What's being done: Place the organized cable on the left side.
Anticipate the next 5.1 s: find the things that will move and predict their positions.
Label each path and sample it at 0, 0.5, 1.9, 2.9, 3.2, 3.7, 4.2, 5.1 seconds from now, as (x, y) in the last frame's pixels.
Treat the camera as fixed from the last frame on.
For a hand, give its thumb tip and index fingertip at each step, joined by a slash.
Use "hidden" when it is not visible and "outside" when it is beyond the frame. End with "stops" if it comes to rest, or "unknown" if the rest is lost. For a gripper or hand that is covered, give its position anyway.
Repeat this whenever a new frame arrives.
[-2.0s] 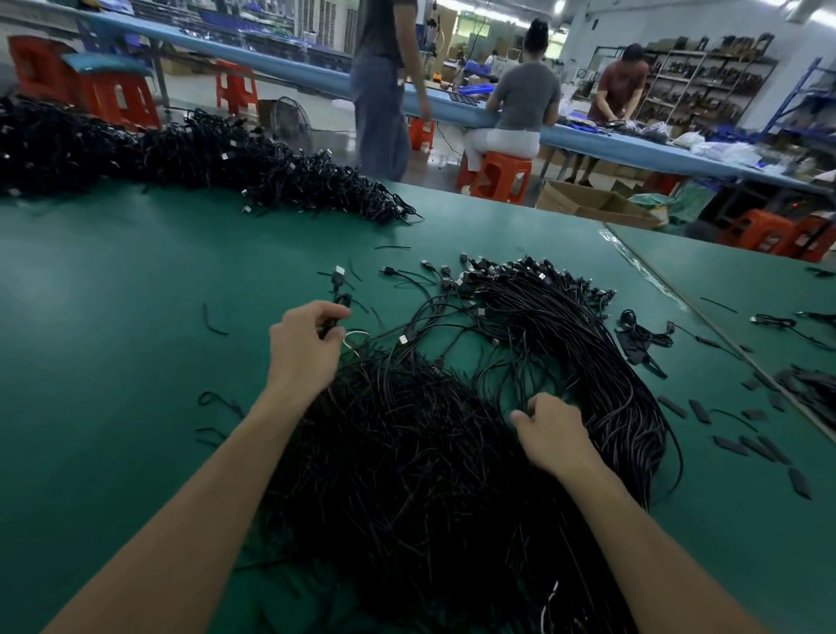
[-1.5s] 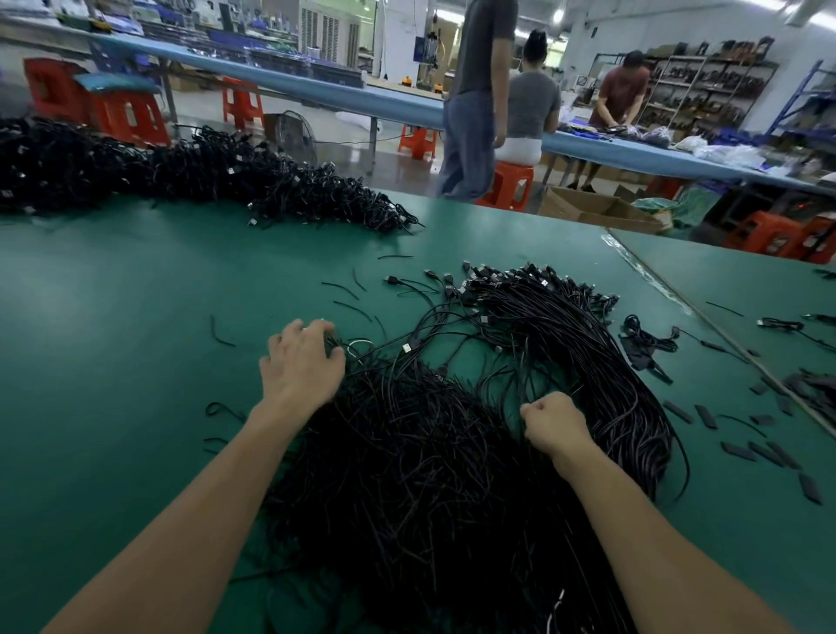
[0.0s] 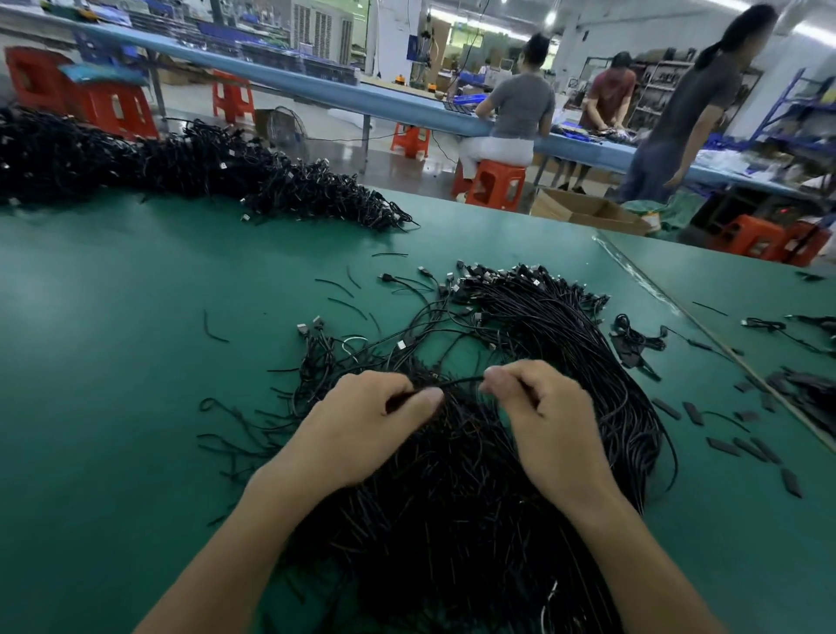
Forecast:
black USB cable: (453, 383) (423, 425) (385, 415) (395, 406) (438, 447) (424, 472) (433, 464) (356, 369)
left hand: (441, 384)/(402, 423) (412, 327)/(467, 354) (396, 328)/(436, 364) (388, 330)/(435, 343) (458, 386)/(473, 440) (470, 400)/(431, 479) (439, 358)/(469, 485) (330, 324)/(371, 389)
right hand: (490, 366)/(479, 385) (433, 422)/(429, 451) (429, 439)/(423, 476) (417, 458)/(446, 500) (441, 435)/(448, 448) (458, 439)/(469, 447) (437, 396)/(451, 401) (463, 422)/(471, 438)

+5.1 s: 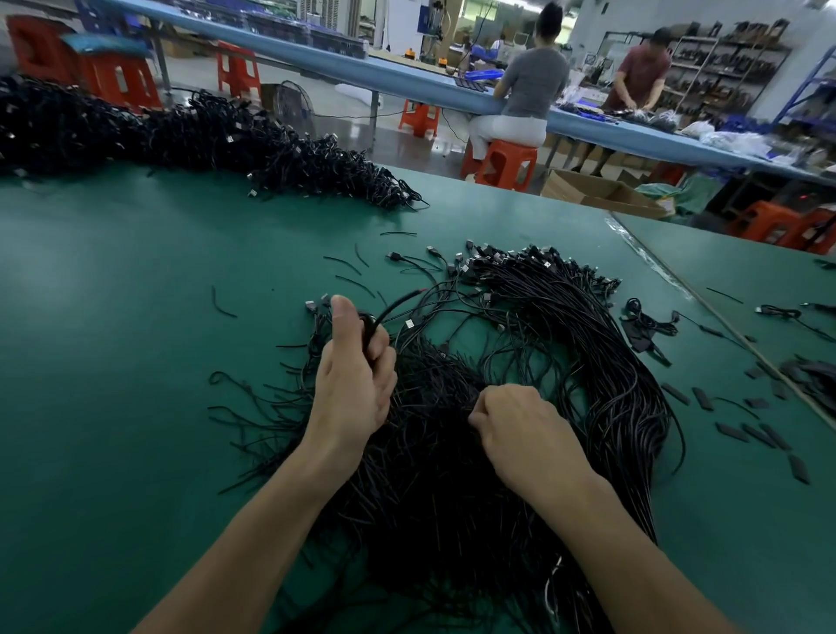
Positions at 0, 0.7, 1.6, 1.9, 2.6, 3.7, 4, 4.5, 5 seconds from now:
black USB cable: (367, 342) (438, 373) (417, 359) (422, 359) (454, 421) (437, 363) (452, 345) (457, 356) (465, 379)
black twist tie: (473, 418) (420, 338) (388, 364) (398, 366) (440, 396) (442, 367) (451, 357) (463, 363) (461, 367)
left hand: (341, 296)/(382, 364) (431, 327)/(475, 326) (391, 309)/(460, 307) (401, 303)/(436, 386) (499, 461)/(484, 438) (429, 324)/(479, 339) (438, 331)/(462, 311) (426, 325)/(487, 338) (431, 369)/(485, 359)
right hand: (471, 400)/(480, 416) (454, 353)/(442, 360) (439, 359)/(433, 360) (427, 378)/(425, 384) (445, 400)/(449, 399) (451, 355)/(445, 369) (452, 356)/(440, 360) (465, 361)/(463, 362) (486, 360)/(479, 373)

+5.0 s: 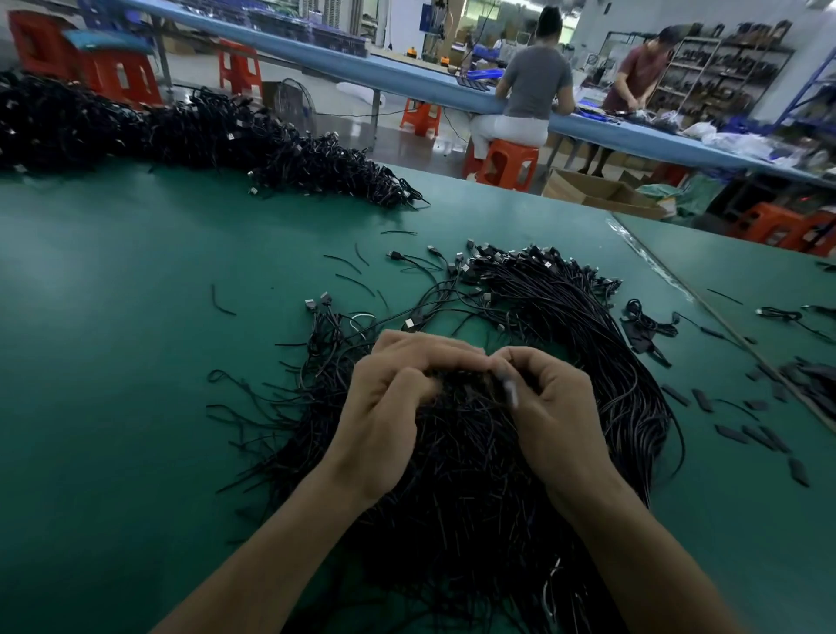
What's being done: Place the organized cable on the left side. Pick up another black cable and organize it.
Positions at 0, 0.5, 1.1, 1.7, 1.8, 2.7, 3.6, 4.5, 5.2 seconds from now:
black USB cable: (464, 379) (454, 361) (471, 375) (427, 343) (380, 318) (346, 328) hidden (331, 328) (331, 328)
black USB cable: hidden hidden hidden hidden hidden (550, 352) (436, 306) (455, 356) (415, 380)
black twist tie: (461, 367) (459, 371) (477, 387) hidden hidden hidden hidden hidden hidden
left hand: (430, 369)/(484, 360) (413, 320)/(482, 345) (489, 393)/(448, 383) (434, 371)/(430, 346) (394, 339)/(382, 312) (369, 324)/(377, 314) (337, 232)/(327, 251) (435, 354)/(393, 395) (409, 314)/(445, 320)
right hand: (486, 360)/(478, 373) (457, 374)/(453, 381) (475, 368)/(476, 375) (475, 385)/(473, 377) (515, 389)/(508, 380) (547, 346)/(534, 357) (586, 352)/(596, 397) (486, 343)/(480, 365) (431, 413)/(446, 452)

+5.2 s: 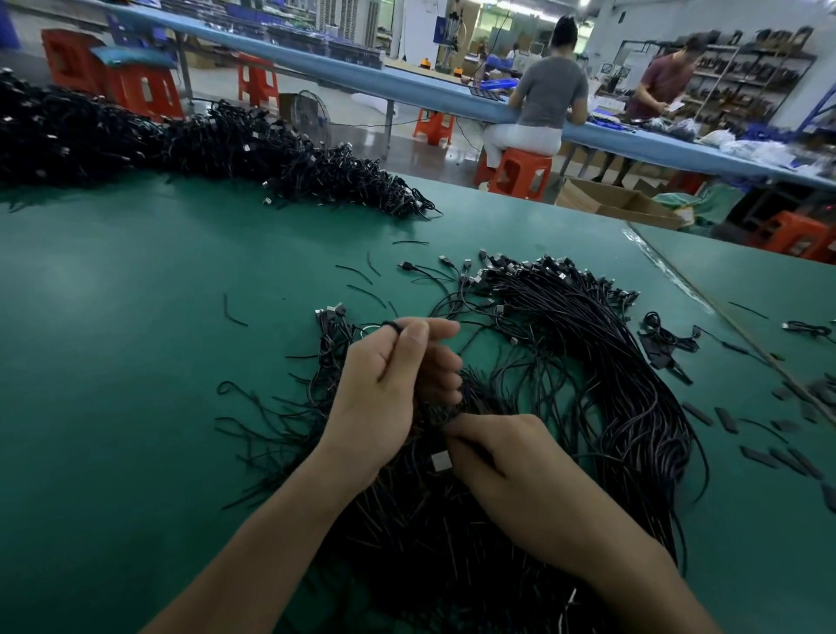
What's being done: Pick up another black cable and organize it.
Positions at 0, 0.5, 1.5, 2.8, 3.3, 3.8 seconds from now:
black USB cable: (426, 399) (446, 397) (437, 425) (429, 456) (448, 440) (451, 441)
left hand: (420, 330)/(457, 337) (464, 347)/(454, 434) (479, 364)/(457, 451) (493, 391)/(436, 458) (488, 371)/(472, 452) (449, 352)/(473, 415)
right hand: (442, 434)/(457, 476) (469, 374)/(472, 377) (493, 382)/(484, 382) (479, 433)/(488, 428) (476, 405)/(486, 411) (449, 379)/(452, 378)

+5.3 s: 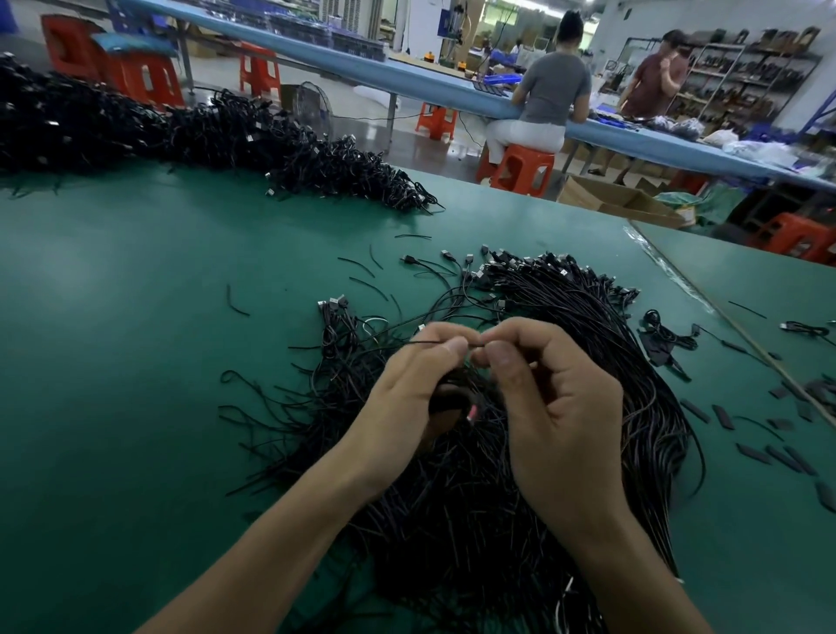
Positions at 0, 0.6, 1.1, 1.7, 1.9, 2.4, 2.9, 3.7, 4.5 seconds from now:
black USB cable: (451, 390) (434, 373) (431, 371) (434, 417) (451, 438) (456, 451) (458, 394) (459, 377) (464, 376)
black twist tie: (455, 344) (403, 351) (422, 379) (444, 395) (449, 425) (454, 435) (466, 382) stops
left hand: (456, 341)/(492, 357) (418, 306)/(484, 334) (422, 320)/(436, 402) (464, 350)/(444, 432) (505, 484)/(478, 463) (486, 489)/(468, 481) (467, 397)/(485, 392) (436, 351)/(458, 289) (435, 350)/(481, 353)
right hand: (487, 339)/(480, 333) (446, 369)/(440, 376) (430, 417)/(427, 409) (449, 412)/(447, 423) (450, 417)/(450, 424) (439, 432)/(449, 430) (476, 373)/(478, 386) (469, 377)/(457, 390) (472, 385)/(474, 402)

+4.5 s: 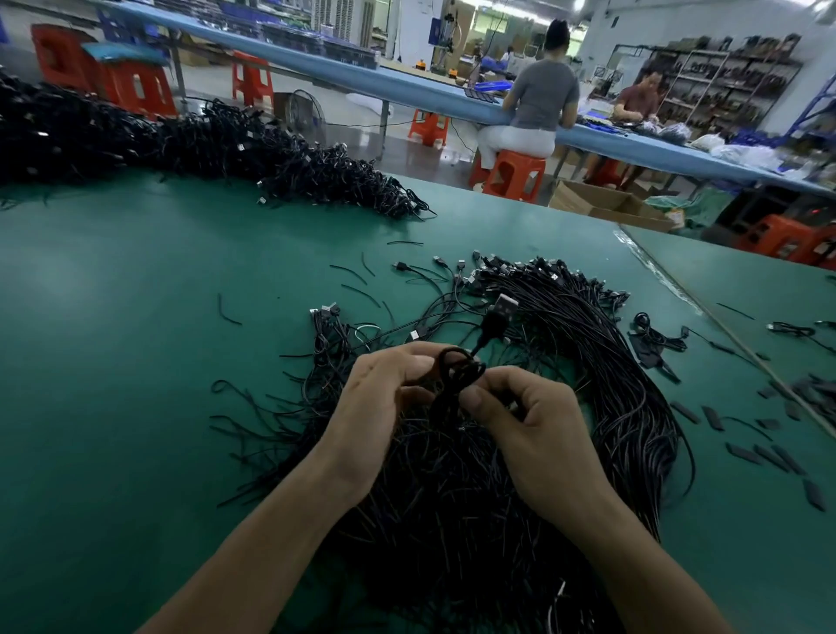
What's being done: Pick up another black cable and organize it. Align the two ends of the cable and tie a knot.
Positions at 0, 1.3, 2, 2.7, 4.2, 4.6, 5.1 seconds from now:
black USB cable: (452, 383) (356, 296) (347, 331) hidden (332, 336) stops
black USB cable: hidden hidden (556, 366) (469, 321) (469, 411) (452, 406) (470, 404)
left hand: (423, 358)/(469, 359) (367, 297)/(374, 286) (417, 325)/(414, 307) (368, 226)/(375, 252) (486, 372)/(492, 427) (484, 348)/(468, 427) (489, 368)/(497, 411)
right hand: (461, 391)/(463, 408) (530, 401)/(541, 404) (557, 347)/(545, 377) (594, 362)/(627, 411) (474, 411)/(478, 437) (501, 380)/(488, 394) (477, 410)/(481, 427)

